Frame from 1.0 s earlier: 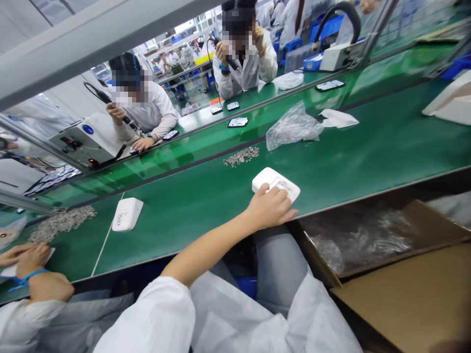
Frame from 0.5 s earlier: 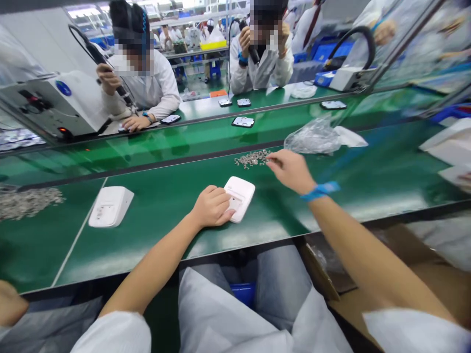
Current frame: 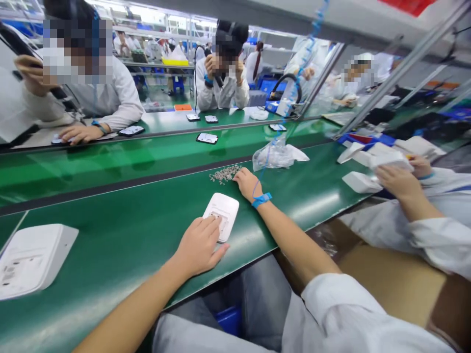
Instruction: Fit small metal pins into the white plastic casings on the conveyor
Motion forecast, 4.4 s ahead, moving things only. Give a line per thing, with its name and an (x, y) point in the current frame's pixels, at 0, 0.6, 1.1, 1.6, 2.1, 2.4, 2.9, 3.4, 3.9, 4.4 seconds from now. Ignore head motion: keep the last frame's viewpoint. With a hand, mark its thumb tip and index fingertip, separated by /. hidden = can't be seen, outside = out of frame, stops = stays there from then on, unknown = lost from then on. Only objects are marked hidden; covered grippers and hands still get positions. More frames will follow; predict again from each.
white plastic casing: (220, 217) (226, 233) (225, 234) (226, 234) stops
left hand: (228, 246)/(224, 232) (204, 225)/(196, 231) (206, 230)/(198, 232) (214, 229)/(203, 231) (214, 228)/(201, 231) (214, 229)/(204, 231) (213, 229)/(203, 230) (215, 228)/(205, 231) (215, 231)/(204, 232) (217, 229)/(208, 234)
right hand: (236, 177)/(235, 180) (225, 214)/(221, 220) (219, 221)/(219, 227) (220, 223)/(218, 226) (223, 227)/(218, 232) (222, 229)/(219, 233) (221, 230)/(219, 234) (224, 229)/(221, 237) (221, 221)/(217, 216) (220, 221)/(218, 222)

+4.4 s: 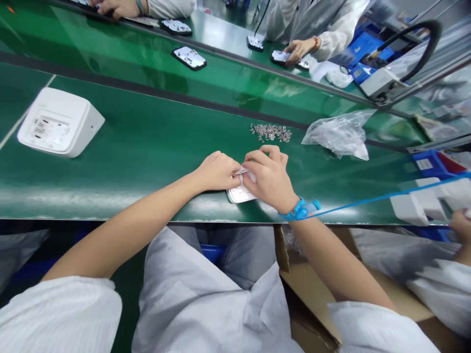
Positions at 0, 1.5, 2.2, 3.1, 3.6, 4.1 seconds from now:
white plastic casing: (248, 184) (256, 180) (256, 181) (258, 178) (258, 178) (245, 176)
small metal pin: (240, 173) (239, 175) (238, 176) (239, 176) (238, 176) (226, 175)
left hand: (237, 178)/(227, 178) (233, 180)/(224, 176) (235, 180)/(225, 177) (236, 180)/(225, 178) (235, 182)/(225, 178) (223, 179)/(212, 184)
right hand: (245, 172)/(242, 172) (275, 140)/(273, 142) (274, 140)/(272, 143) (273, 141)/(272, 145) (274, 140)/(272, 144) (276, 139)/(274, 143)

